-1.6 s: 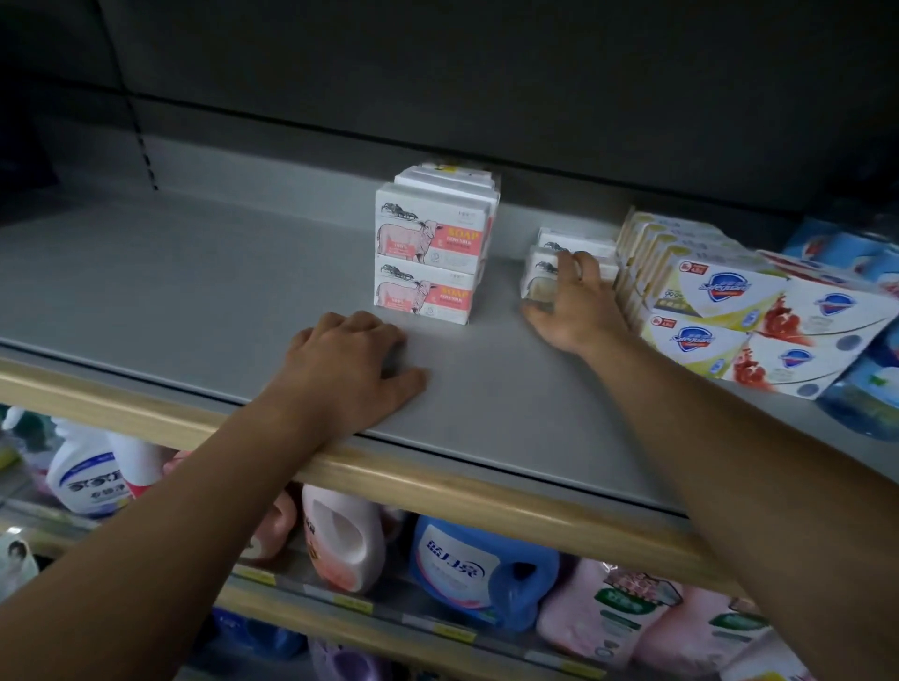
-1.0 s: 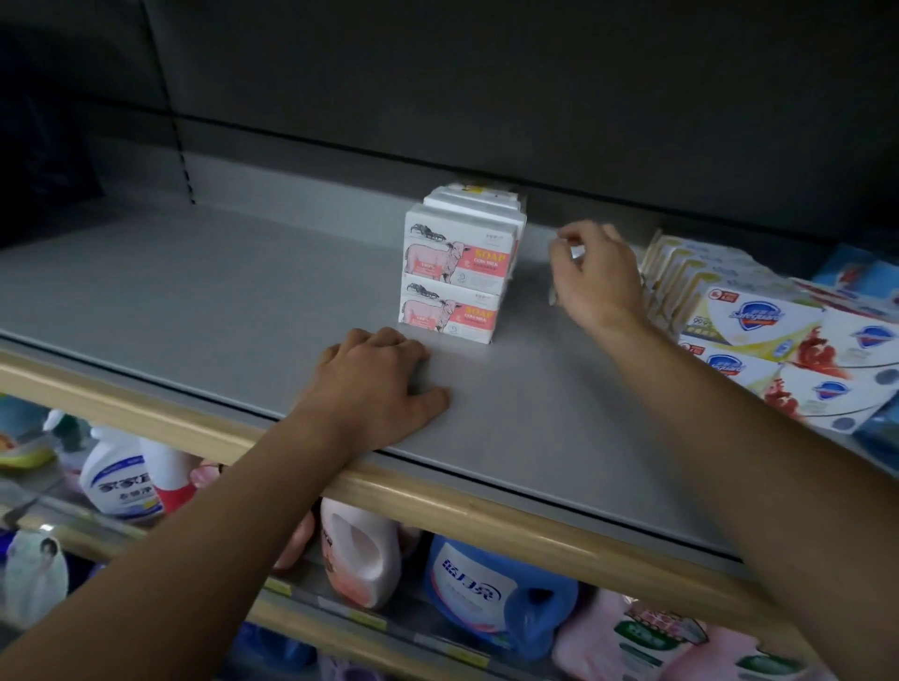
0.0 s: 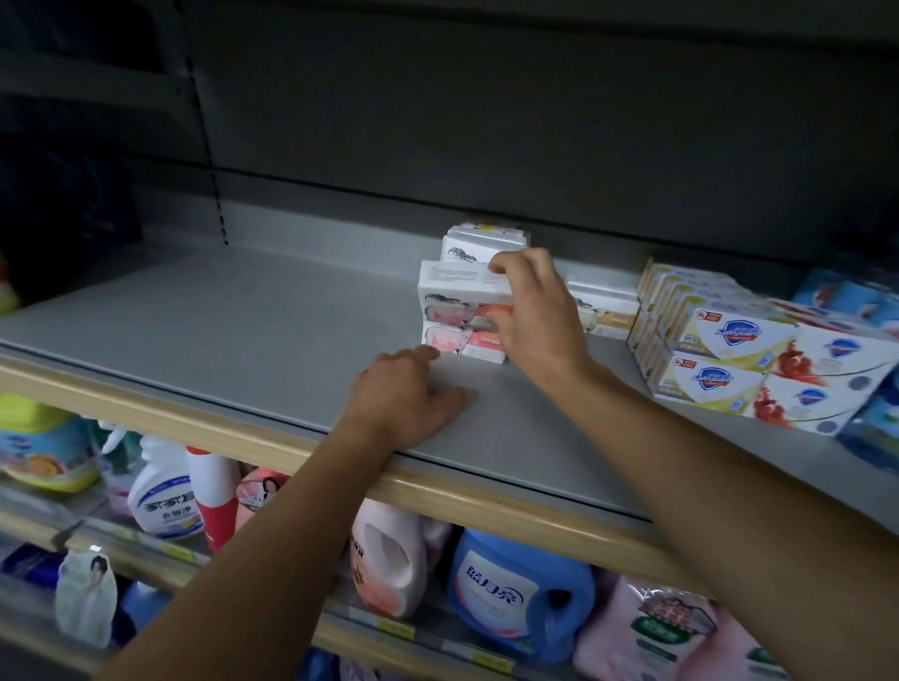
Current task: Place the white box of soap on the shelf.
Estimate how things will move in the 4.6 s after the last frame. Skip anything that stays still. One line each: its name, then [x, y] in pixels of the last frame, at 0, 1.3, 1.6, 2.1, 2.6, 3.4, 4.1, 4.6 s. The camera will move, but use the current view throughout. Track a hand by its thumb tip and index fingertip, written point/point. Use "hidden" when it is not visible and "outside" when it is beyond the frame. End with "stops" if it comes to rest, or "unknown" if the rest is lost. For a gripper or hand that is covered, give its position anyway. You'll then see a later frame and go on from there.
white and pink soap box: [464, 295] [472, 363] [470, 360] [453, 352] [507, 392] [598, 369] [607, 323] [614, 321]
left hand: [466, 388]/[437, 350] [437, 333]/[434, 374] [420, 325]/[429, 309] [417, 339]/[420, 330] [468, 375]/[464, 344] [593, 372]/[598, 326] [603, 325]/[607, 289] [613, 323]/[607, 281]
right hand: [494, 315]/[493, 268] [510, 347]/[492, 370] [509, 349]/[506, 324] [493, 390]/[492, 338] [544, 384]/[546, 353] [711, 331]/[728, 292] [712, 326]/[722, 298] [712, 328]/[722, 299]

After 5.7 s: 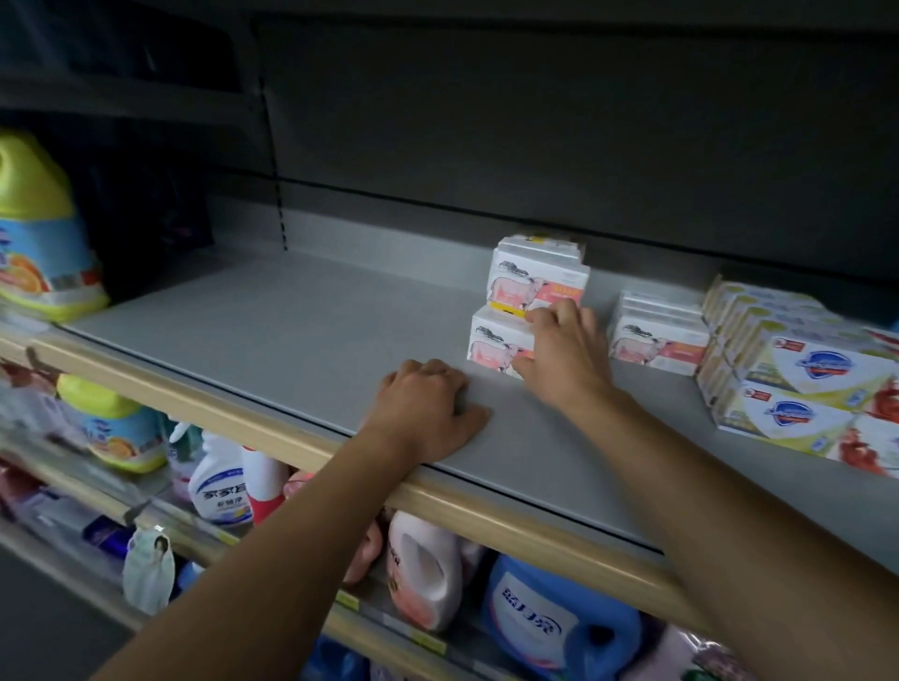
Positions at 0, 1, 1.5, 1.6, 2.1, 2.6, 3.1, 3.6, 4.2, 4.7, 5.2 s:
white and pink soap box: [504, 345] [466, 367] [493, 370] [491, 380] [498, 374] [518, 398] [635, 431] [679, 375] [690, 361] [680, 355] [680, 355]
left hand: [485, 408]/[462, 392] [422, 327]/[429, 339] [440, 328]/[446, 377] [440, 332]/[450, 361] [460, 361]/[464, 341] [483, 388]/[478, 341] [612, 427]/[619, 372] [653, 374]/[661, 334] [668, 359]/[676, 318] [541, 402]/[522, 379] [495, 406]/[470, 394]
right hand: [514, 355]/[534, 312] [487, 404]/[495, 332] [524, 350]/[511, 366] [521, 347]/[509, 355] [511, 393]/[514, 334] [533, 415]/[528, 357] [747, 360]/[763, 322] [772, 368]/[791, 329] [768, 369]/[788, 327] [698, 348]/[722, 302] [541, 289]/[571, 256]

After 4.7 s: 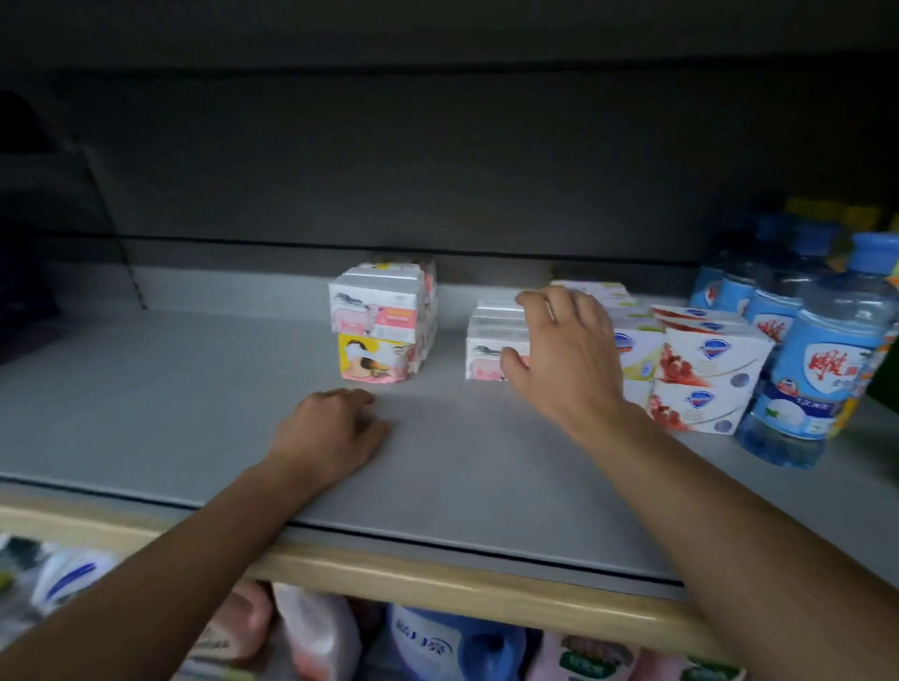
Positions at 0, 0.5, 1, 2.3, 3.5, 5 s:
white and pink soap box: [374, 312] [370, 310] [346, 375] [313, 405] [485, 380] [511, 376]
yellow and pink soap packet: [375, 359] [375, 359] [375, 359] [375, 359] [375, 359] [354, 392]
left hand: [387, 425]/[373, 405] [331, 439]/[321, 430] [300, 402]/[286, 361] [283, 394]/[283, 370] [372, 437]/[359, 430] [346, 409]/[339, 376]
right hand: [510, 348]/[526, 303] [378, 314]/[406, 278] [362, 383]/[370, 332] [336, 450]/[338, 373] [506, 393]/[489, 347] [363, 406]/[354, 349]

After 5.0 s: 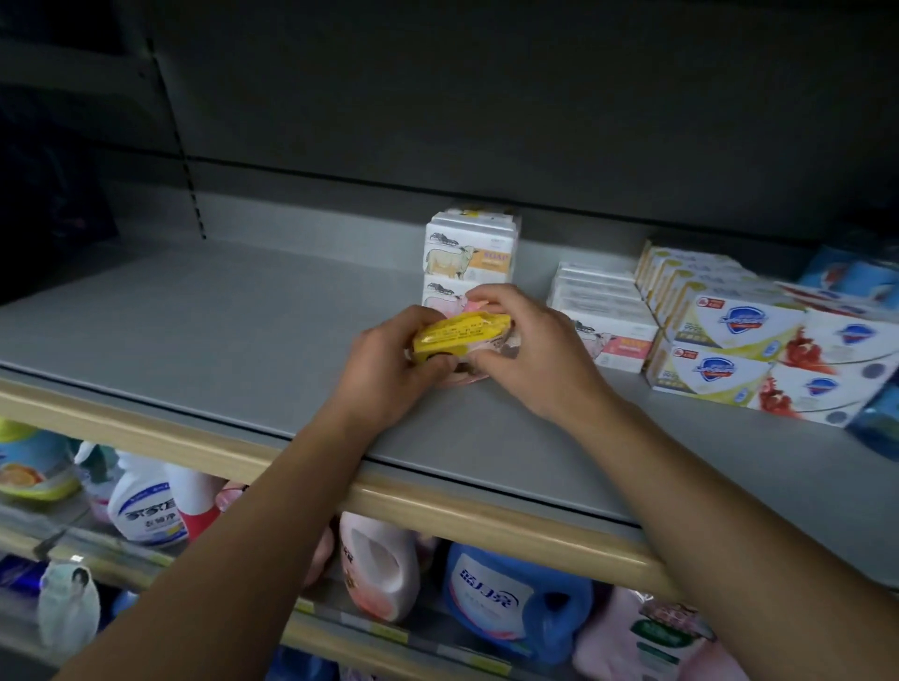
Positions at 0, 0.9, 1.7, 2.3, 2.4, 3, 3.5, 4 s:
yellow and pink soap packet: [464, 341] [583, 372] outside outside outside outside outside hidden
left hand: [450, 359]/[444, 323] [550, 356]/[548, 372] outside/[841, 480] outside/[857, 484] outside/[858, 484] outside/[863, 486] [749, 465]/[716, 413] [432, 389]/[406, 380]
right hand: [473, 357]/[468, 297] [586, 367]/[578, 372] outside outside outside outside outside [529, 302]/[541, 268]

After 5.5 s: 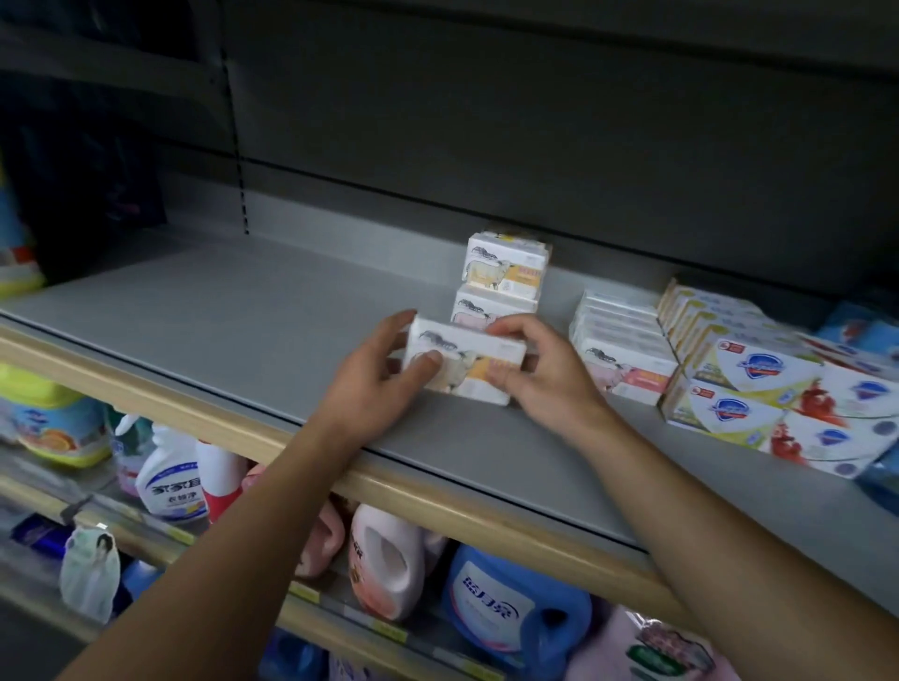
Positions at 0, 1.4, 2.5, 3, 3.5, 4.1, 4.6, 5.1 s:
white and orange soap box: [464, 362] [458, 356] [437, 364] [454, 367] [451, 388] [496, 386] [614, 308] [630, 307]
left hand: [432, 359]/[422, 319] [413, 332]/[431, 322] [404, 366]/[396, 351] [411, 347]/[415, 345] [425, 365]/[413, 338] [513, 396]/[502, 345] [644, 310]/[631, 275] [627, 314]/[652, 270]
right hand: [485, 371]/[486, 333] [500, 355]/[496, 337] [471, 404]/[469, 359] [476, 391]/[491, 347] [493, 368]/[504, 345] [701, 349]/[726, 330] [715, 348]/[730, 315] [721, 348]/[725, 330]

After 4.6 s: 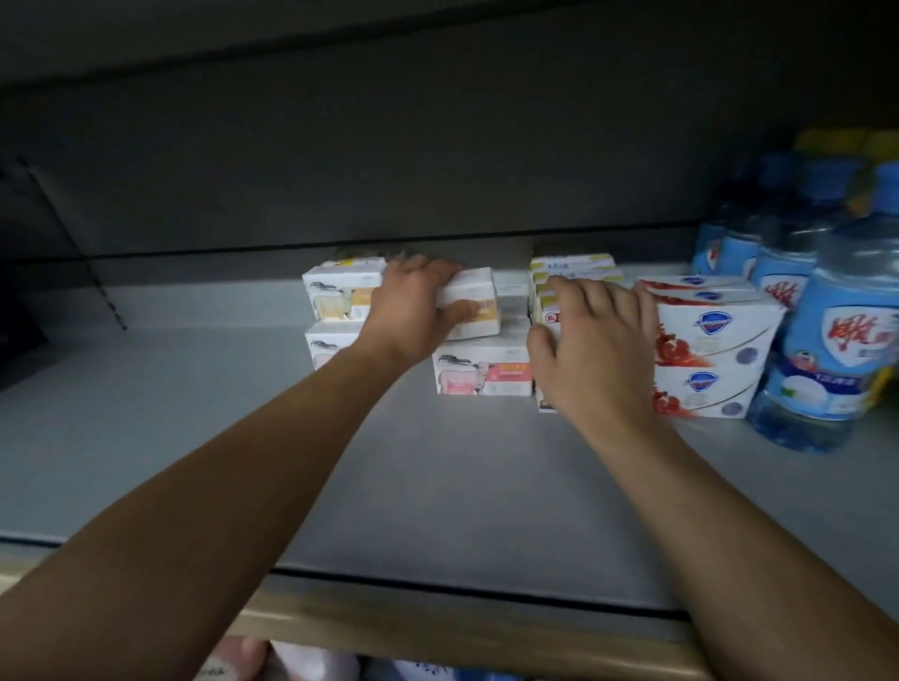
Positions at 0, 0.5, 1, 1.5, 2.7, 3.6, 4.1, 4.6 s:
white and orange soap box: [458, 305] [485, 296] [502, 273] [504, 268] [481, 277] stops
white and pink soap box: [333, 345] [333, 345] [333, 345] [333, 345] [333, 345] [302, 401] [279, 415] [288, 421]
left hand: [475, 301]/[458, 266] [478, 306]/[488, 253] [493, 282]/[500, 246] [496, 279]/[506, 238] [290, 438]/[291, 431] [260, 403]/[238, 358] [244, 399]/[256, 397] [236, 393]/[233, 444]
right hand: [545, 322]/[558, 281] [548, 322]/[558, 298] [544, 317]/[554, 290] [545, 317]/[555, 293] [372, 360]/[381, 327] [333, 396]/[319, 367] [313, 457]/[290, 376] [315, 382]/[316, 428]

